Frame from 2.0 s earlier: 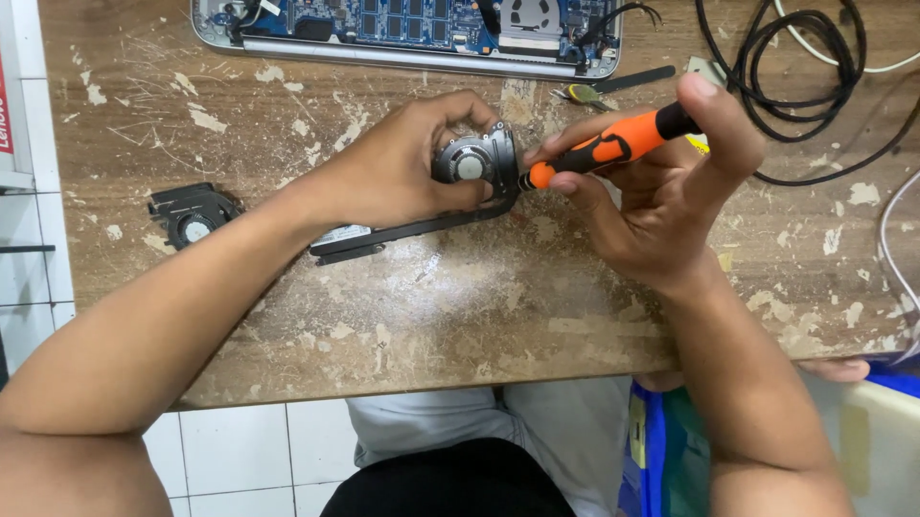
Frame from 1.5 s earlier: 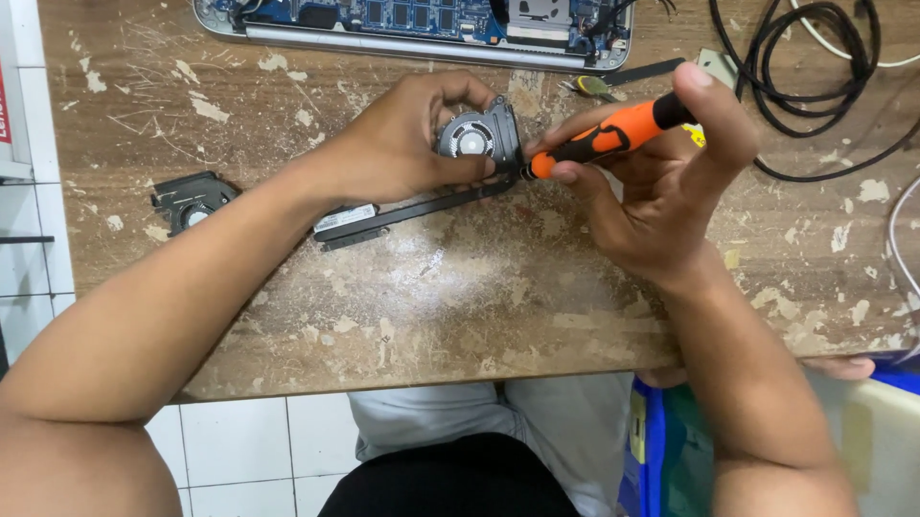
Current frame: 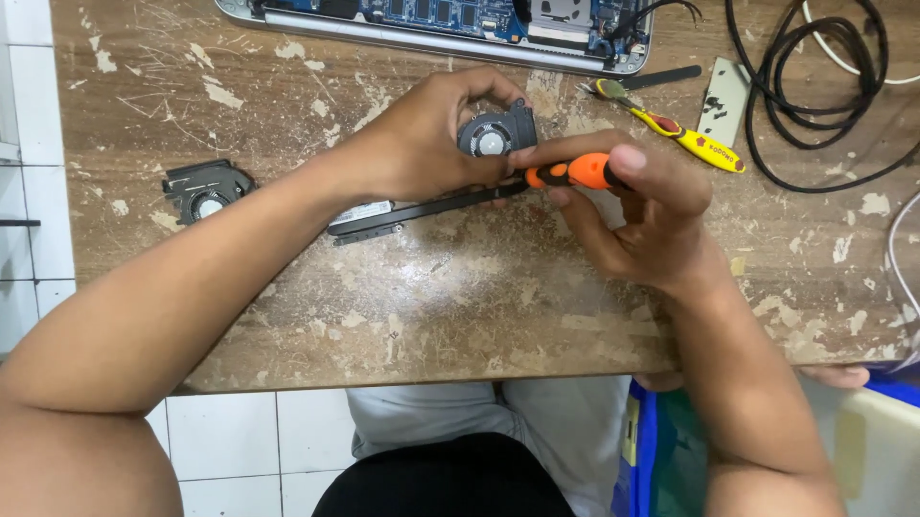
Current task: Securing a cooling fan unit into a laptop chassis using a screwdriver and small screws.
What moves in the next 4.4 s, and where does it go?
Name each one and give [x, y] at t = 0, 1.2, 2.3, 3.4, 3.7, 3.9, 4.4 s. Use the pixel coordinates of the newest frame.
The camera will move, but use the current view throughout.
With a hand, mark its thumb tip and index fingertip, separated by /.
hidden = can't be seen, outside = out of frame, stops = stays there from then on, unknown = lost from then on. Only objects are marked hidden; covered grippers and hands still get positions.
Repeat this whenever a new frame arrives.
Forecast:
orange and black screwdriver: [578, 172] [576, 160] [554, 176] [556, 150] [555, 144] [544, 128] [559, 138]
right hand: [557, 184]/[623, 161] [552, 175]/[619, 136] [512, 196]/[581, 160] [523, 179]/[581, 106] [522, 178]/[573, 112] [525, 168]/[552, 86] [538, 174]/[562, 73]

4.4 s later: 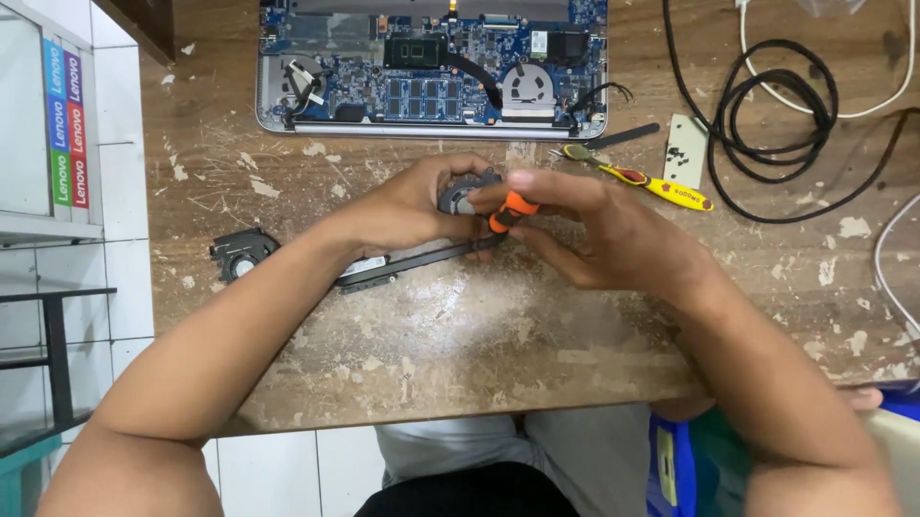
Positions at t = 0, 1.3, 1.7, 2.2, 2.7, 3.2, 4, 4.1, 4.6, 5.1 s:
orange and black screwdriver: [513, 208] [576, 135] [565, 136] [584, 126] [600, 120] [583, 130] stops
cooling fan with heat pipe: [463, 205] [462, 227] [465, 236] [472, 228] [498, 231] [509, 216] stops
left hand: [489, 225]/[508, 183] [489, 257]/[501, 226] [487, 264]/[495, 218] [455, 201]/[494, 182] [473, 234]/[505, 185] [470, 211]/[497, 201] [492, 219]/[496, 217] [491, 218]/[496, 218] stops
right hand: [507, 233]/[500, 168] [531, 165]/[605, 95] [524, 161]/[589, 98] [545, 146]/[632, 81] [547, 145]/[649, 74] [536, 157]/[624, 81] stops

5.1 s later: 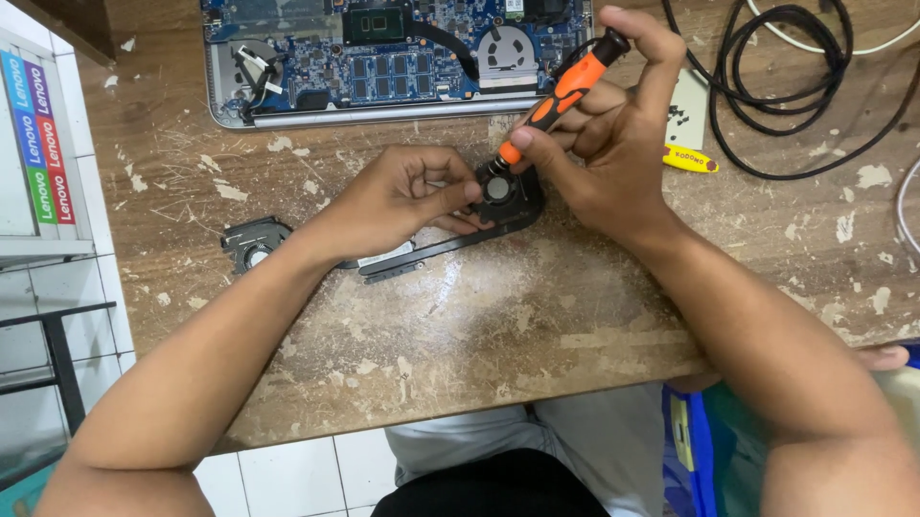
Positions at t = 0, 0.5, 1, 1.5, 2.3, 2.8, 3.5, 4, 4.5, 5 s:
right hand: [515, 127]/[602, 32] [512, 128]/[597, 33] [505, 145]/[588, 36] [500, 149]/[584, 41] [508, 138]/[592, 32] [512, 136]/[596, 31] [514, 141]/[599, 33] [517, 138]/[617, 39] [512, 133]/[610, 38] [510, 133]/[610, 41]

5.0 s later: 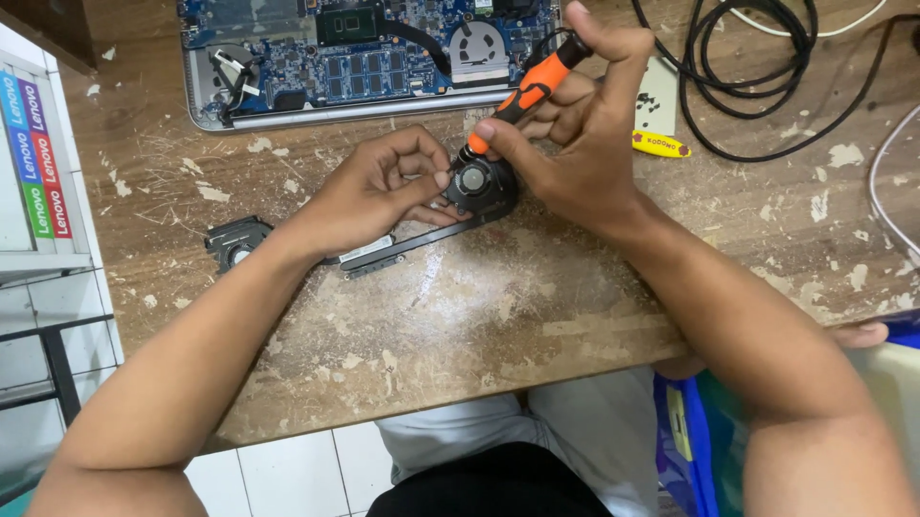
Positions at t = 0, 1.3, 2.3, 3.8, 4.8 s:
orange and black screwdriver: [526, 95] [511, 93] [485, 171] [464, 196] [457, 198]
cooling fan with heat pipe: [473, 188] [471, 187] [461, 188] [456, 185] [454, 185]
left hand: [444, 185]/[449, 179] [444, 186]/[444, 185] [443, 198]/[458, 154] [453, 202]/[462, 172] [450, 204]/[462, 168]
right hand: [480, 124]/[566, 27] [480, 135]/[546, 16] [463, 201]/[488, 127] [457, 213]/[456, 171] [451, 218]/[450, 169]

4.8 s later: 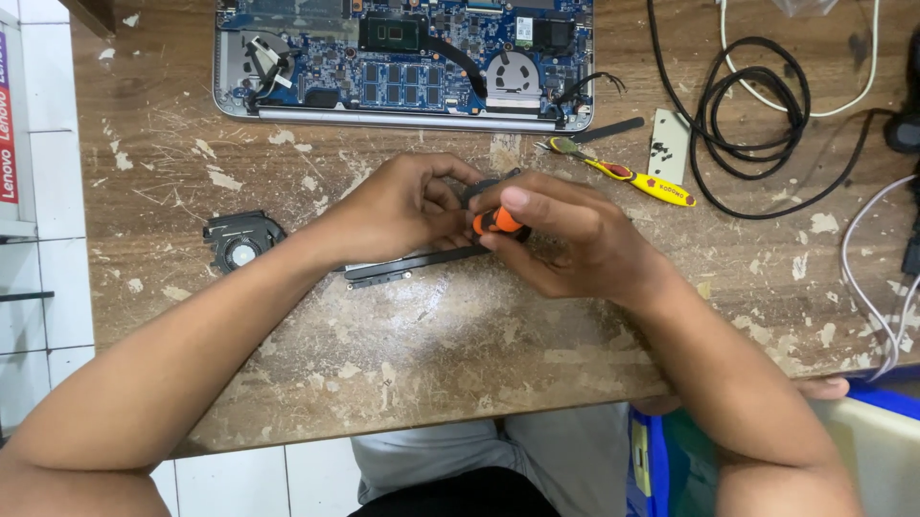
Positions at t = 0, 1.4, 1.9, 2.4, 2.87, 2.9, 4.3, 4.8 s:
orange and black screwdriver: [497, 221] [495, 224] [491, 222] [481, 231] [476, 230] [477, 230] [486, 227] [479, 232]
cooling fan with heat pipe: [476, 205] [477, 204] [474, 201] [480, 198] [481, 201] [481, 200] [484, 188] [487, 188]
left hand: [472, 224]/[484, 190] [468, 222]/[484, 189] [467, 222]/[482, 188] [472, 222]/[485, 190] [470, 220]/[484, 190] [470, 220]/[484, 190] [471, 212]/[482, 201] [466, 188]/[477, 194]
right hand: [481, 239]/[505, 194] [485, 241]/[504, 206] [483, 240]/[497, 204] [478, 244]/[483, 221] [477, 236]/[473, 221] [476, 236]/[470, 224] [490, 236]/[489, 218] [484, 238]/[467, 223]

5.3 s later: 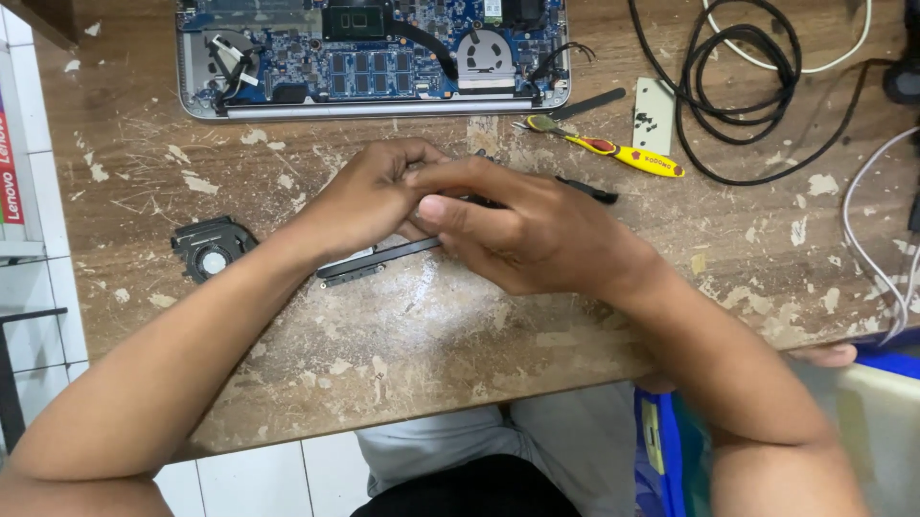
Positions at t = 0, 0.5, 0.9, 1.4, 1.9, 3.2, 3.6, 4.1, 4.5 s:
orange and black screwdriver: [450, 221] [446, 226] [464, 208] [490, 183] [499, 160] [483, 177] [477, 182] [474, 188] [483, 182]
cooling fan with heat pipe: [417, 247] [461, 177] [466, 167] [454, 196] [461, 202] [467, 237] stops
left hand: [429, 192]/[456, 189] [447, 165]/[456, 177] [443, 172]/[458, 174] [444, 184]/[458, 171] [451, 219]/[459, 181] [449, 220]/[466, 224] stops
right hand: [444, 233]/[424, 205] [424, 266]/[449, 215] [442, 227]/[421, 218] [469, 203]/[498, 151] [477, 179]/[520, 113] [466, 200]/[487, 136] [470, 207]/[469, 150] [466, 209]/[472, 159] [476, 205]/[499, 156]

